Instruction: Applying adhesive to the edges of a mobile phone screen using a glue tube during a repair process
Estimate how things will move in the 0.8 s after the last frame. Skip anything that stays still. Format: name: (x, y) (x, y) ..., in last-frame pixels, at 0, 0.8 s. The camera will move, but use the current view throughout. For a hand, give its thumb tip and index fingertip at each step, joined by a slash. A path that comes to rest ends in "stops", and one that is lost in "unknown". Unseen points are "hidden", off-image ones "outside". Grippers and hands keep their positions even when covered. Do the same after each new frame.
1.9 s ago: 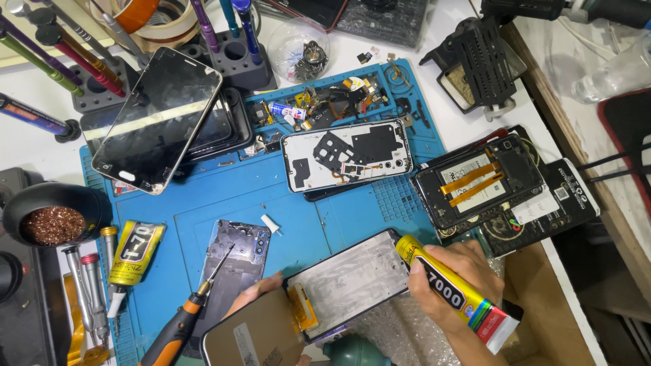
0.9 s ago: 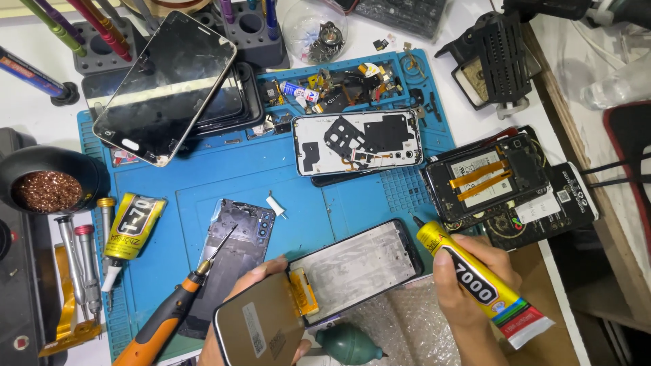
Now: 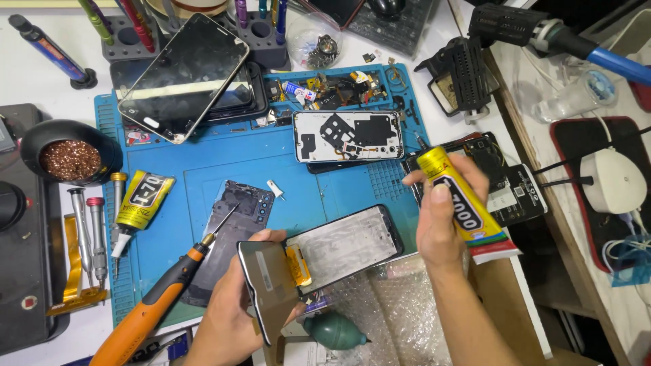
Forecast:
yellow T-7000 glue tube with red end: (463, 206) (498, 299)
right hand: (441, 189)/(455, 160) (486, 281)/(506, 266)

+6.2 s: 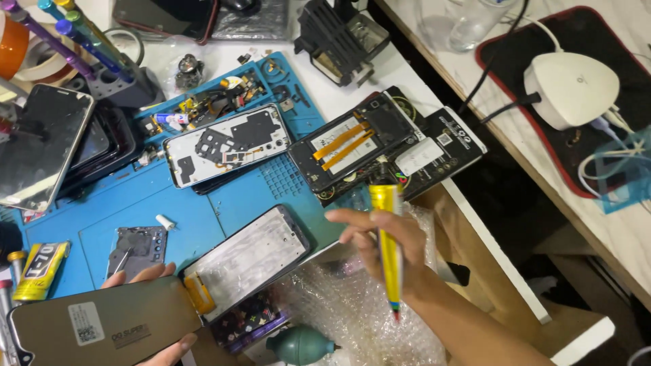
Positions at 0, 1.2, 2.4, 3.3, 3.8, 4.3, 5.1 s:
yellow T-7000 glue tube with red end: (389, 244) (346, 262) (347, 248) (332, 261) (332, 261) (330, 260) (337, 261)
phone screen with orange flex cable: (105, 323) (127, 320) (133, 301) (112, 322) stops
left hand: (184, 334)/(127, 269) (182, 360)/(130, 279) (202, 323)/(145, 254) (185, 336)/(125, 268) stops
right hand: (360, 242)/(367, 223) (333, 251)/(317, 237) (337, 238)/(326, 222) (332, 242)/(315, 251) (330, 244)/(315, 250) (331, 242)/(314, 249) (337, 242)/(319, 250)

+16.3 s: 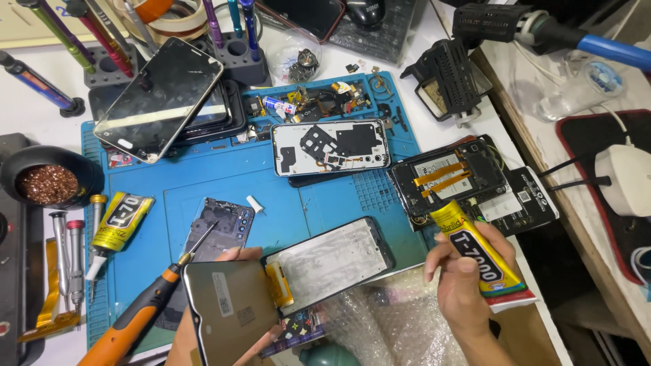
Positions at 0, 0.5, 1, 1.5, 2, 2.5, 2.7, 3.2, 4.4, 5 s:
yellow T-7000 glue tube with red end: (478, 256) (400, 213) outside (387, 342) (372, 332) (368, 335) (367, 334) (367, 334) (373, 332) (375, 332)
phone screen with orange flex cable: hidden (236, 295) (238, 295) (237, 293) (237, 302) (236, 306) (235, 309) (232, 312) stops
right hand: (467, 262)/(480, 228) (380, 217)/(397, 179) outside/(619, 294) (370, 339)/(359, 317) (360, 329)/(349, 309) (352, 331)/(342, 309) (349, 331)/(340, 310) (349, 330)/(340, 309) (356, 328)/(348, 307) (358, 327)/(350, 306)

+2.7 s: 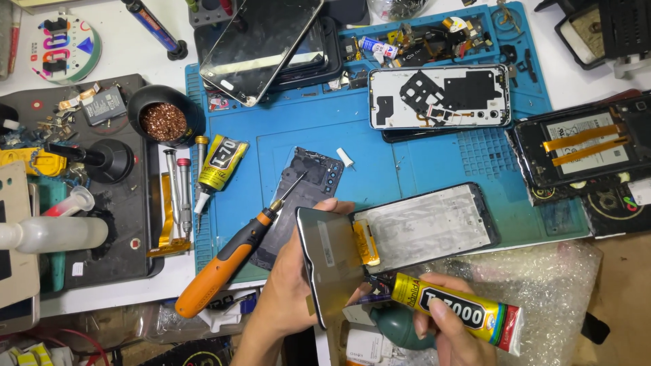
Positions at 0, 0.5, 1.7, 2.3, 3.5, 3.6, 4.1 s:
yellow T-7000 glue tube with red end: (455, 310) (455, 310) (462, 309) (465, 310) (469, 310) stops
right hand: (436, 304)/(423, 279) (436, 302)/(423, 278) (443, 301)/(432, 278) (446, 301)/(435, 278) (450, 300)/(440, 278) stops

